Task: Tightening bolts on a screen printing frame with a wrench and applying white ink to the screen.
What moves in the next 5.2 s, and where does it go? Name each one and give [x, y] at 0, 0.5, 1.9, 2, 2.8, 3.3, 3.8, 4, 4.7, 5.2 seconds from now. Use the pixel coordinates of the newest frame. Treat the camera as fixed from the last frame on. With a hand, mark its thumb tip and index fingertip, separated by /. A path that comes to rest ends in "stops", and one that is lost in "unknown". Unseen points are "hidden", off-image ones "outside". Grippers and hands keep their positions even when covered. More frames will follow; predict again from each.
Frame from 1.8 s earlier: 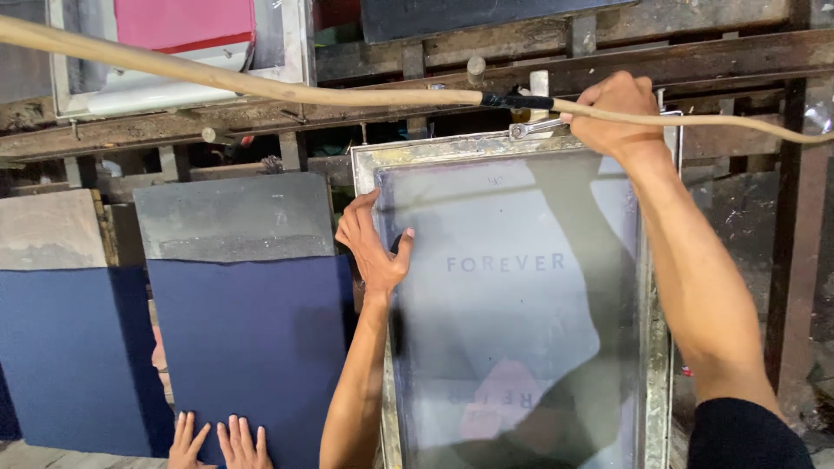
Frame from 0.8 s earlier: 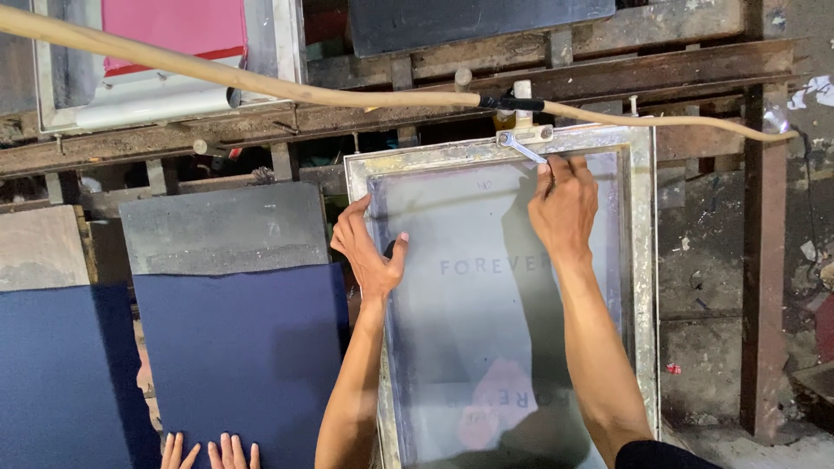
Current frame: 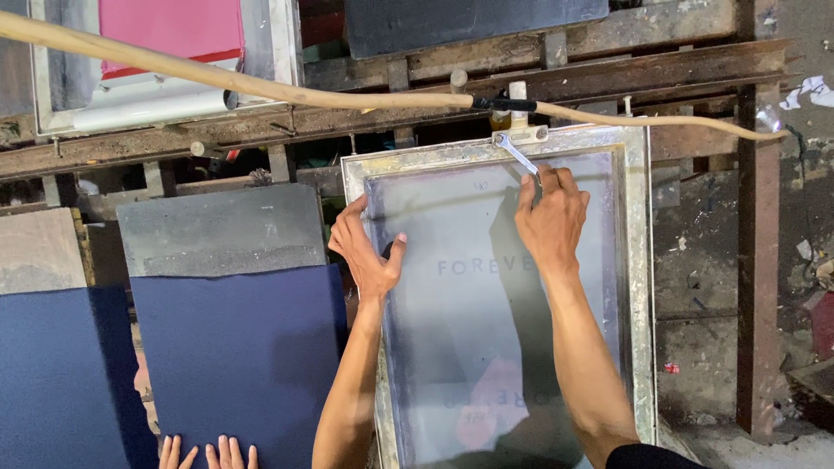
small silver wrench: [521, 158] [542, 146] [546, 158] [539, 158] [571, 117] [571, 118] [545, 157] [531, 157] [586, 123] [568, 115]
right hand: [529, 177]/[537, 172] [564, 167]/[550, 172] [549, 183]/[542, 191] [532, 183]/[520, 198] [606, 117]/[585, 113] [612, 115]/[585, 120] [537, 189]/[538, 204] [511, 174]/[499, 188] [602, 134]/[591, 137] [612, 100]/[583, 113]

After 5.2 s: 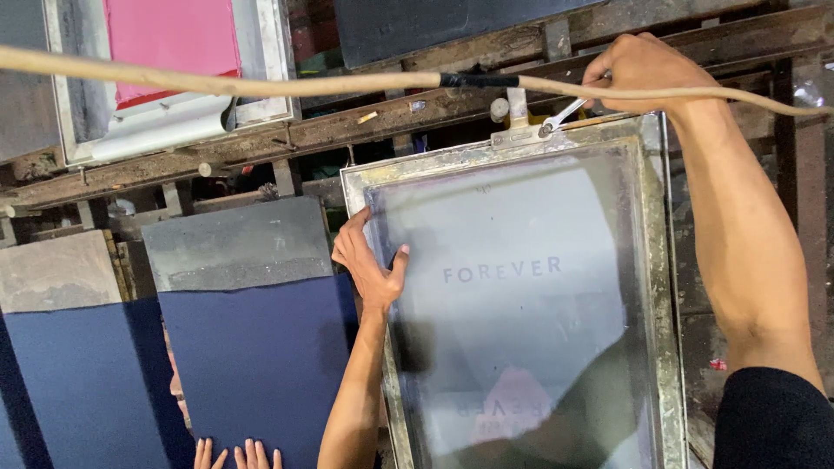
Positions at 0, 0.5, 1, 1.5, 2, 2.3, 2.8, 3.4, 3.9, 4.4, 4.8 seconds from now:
small silver wrench: [567, 112] [569, 124] [566, 141] [581, 183] [588, 82] [579, 102] hidden hidden hidden hidden hidden
metal screen printing frame with FOREVER stencil: [516, 328] [512, 330] [512, 336] [510, 338] [515, 338] [513, 335] [514, 383] [513, 372] [517, 359] [517, 353] [516, 350]
left hand: [405, 245]/[370, 214] [403, 245]/[370, 213] [409, 249]/[371, 213] [404, 247]/[370, 213] [372, 257]/[356, 239] [401, 416]/[380, 398] outside/[385, 466] [406, 427]/[392, 409] [400, 407]/[388, 388] stops
right hand: [617, 91]/[586, 107] [613, 127]/[584, 131] [572, 149]/[592, 151] [593, 186]/[578, 196] [595, 70]/[589, 67] [670, 378]/[703, 355] outside [667, 457]/[677, 435] [661, 403]/[671, 384] [663, 393]/[666, 378] [664, 394]/[668, 377]

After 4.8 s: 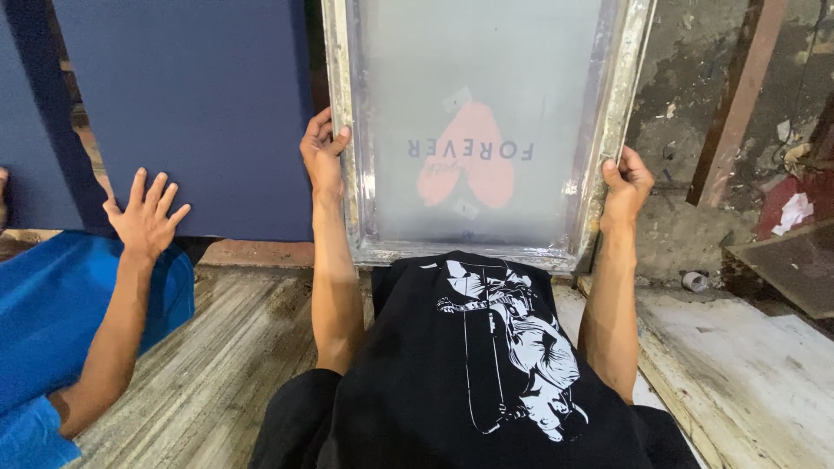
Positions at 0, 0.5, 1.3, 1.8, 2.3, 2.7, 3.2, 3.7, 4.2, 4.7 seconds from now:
right hand: [602, 157]/[610, 142] [605, 159]/[613, 147] [608, 157]/[612, 151] [607, 154]/[621, 179] [610, 156]/[614, 169] [613, 157]/[619, 158] [605, 154]/[605, 163] [606, 154]/[616, 180] [609, 151]/[609, 172] [614, 147]/[620, 177]

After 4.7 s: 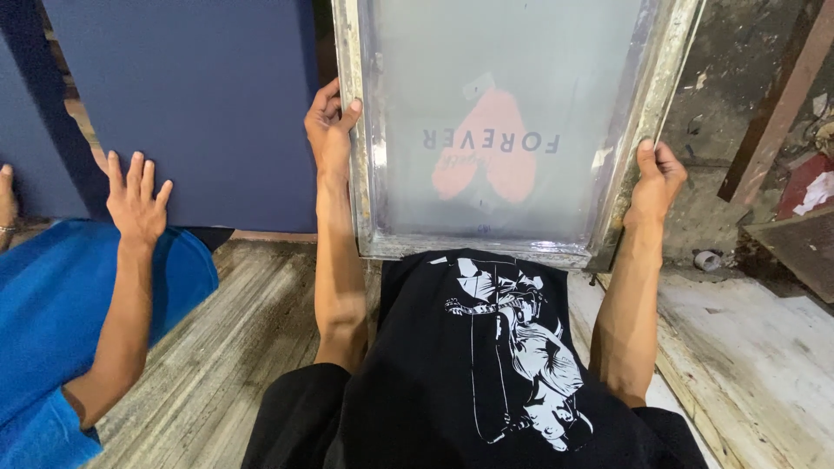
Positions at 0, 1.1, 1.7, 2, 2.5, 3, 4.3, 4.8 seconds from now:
metal screen printing frame with FOREVER stencil: [502, 78] [501, 50] stops
left hand: [359, 99]/[343, 77] [357, 151]/[337, 116] outside outside outside outside outside outside
right hand: [646, 139]/[651, 173] [643, 166]/[658, 140] outside outside outside outside outside outside

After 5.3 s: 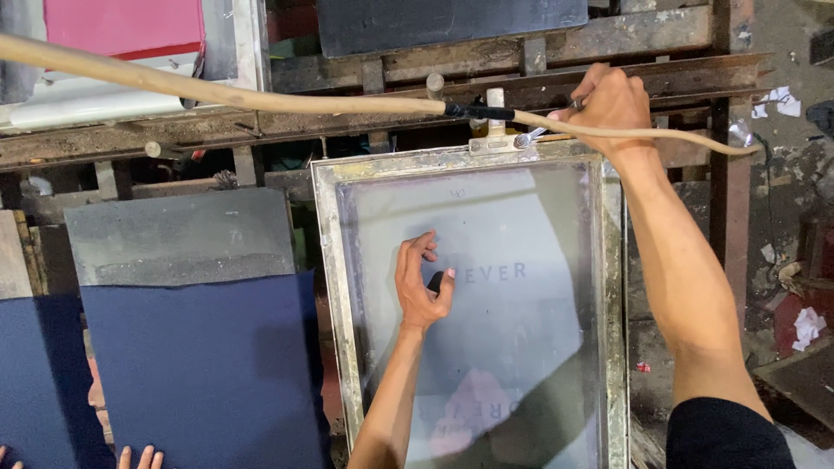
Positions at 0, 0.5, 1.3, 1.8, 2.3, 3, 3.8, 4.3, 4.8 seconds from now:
small silver wrench: [550, 122] [551, 134] [549, 133] [548, 144] [531, 161] [504, 148] [497, 131] [502, 128] [549, 74]
right hand: [553, 112]/[577, 101] [556, 124]/[584, 125] [566, 111]/[566, 119] [567, 159]/[571, 152] [537, 194]/[546, 186] [469, 177]/[481, 183] [452, 130]/[479, 120] [451, 128]/[471, 128] [578, 28]/[585, 44]

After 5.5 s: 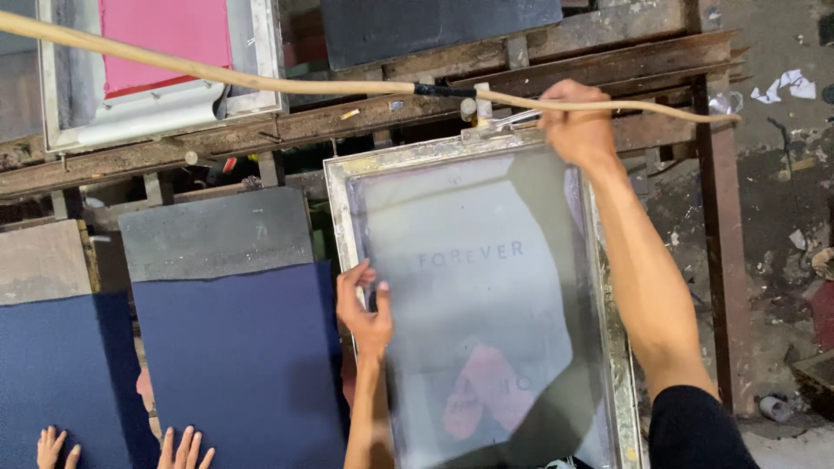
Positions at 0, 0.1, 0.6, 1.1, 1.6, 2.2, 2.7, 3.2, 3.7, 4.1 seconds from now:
small silver wrench: [516, 120] [503, 122] [485, 121] [482, 122] [485, 123] [489, 101] [526, 94] hidden hidden hidden
metal screen printing frame with FOREVER stencil: [482, 313] [484, 312] [480, 308] [477, 302] [477, 304] [475, 306] [474, 314] [473, 345] [474, 366] [475, 361]
left hand: [379, 282]/[369, 263] [371, 295]/[358, 276] [373, 303]/[354, 279] [374, 301]/[353, 278] [376, 301]/[352, 276] [374, 303]/[350, 276] [350, 317]/[337, 299] outside [374, 459]/[376, 461] [373, 435]/[366, 421]
right hand: [555, 111]/[541, 108] [535, 114]/[524, 118] [510, 99]/[500, 100] [507, 98]/[495, 95] [498, 93]/[500, 98] [512, 90]/[499, 91] [590, 123]/[597, 112] outside/[636, 451] outside/[628, 450] [612, 455]/[625, 430]

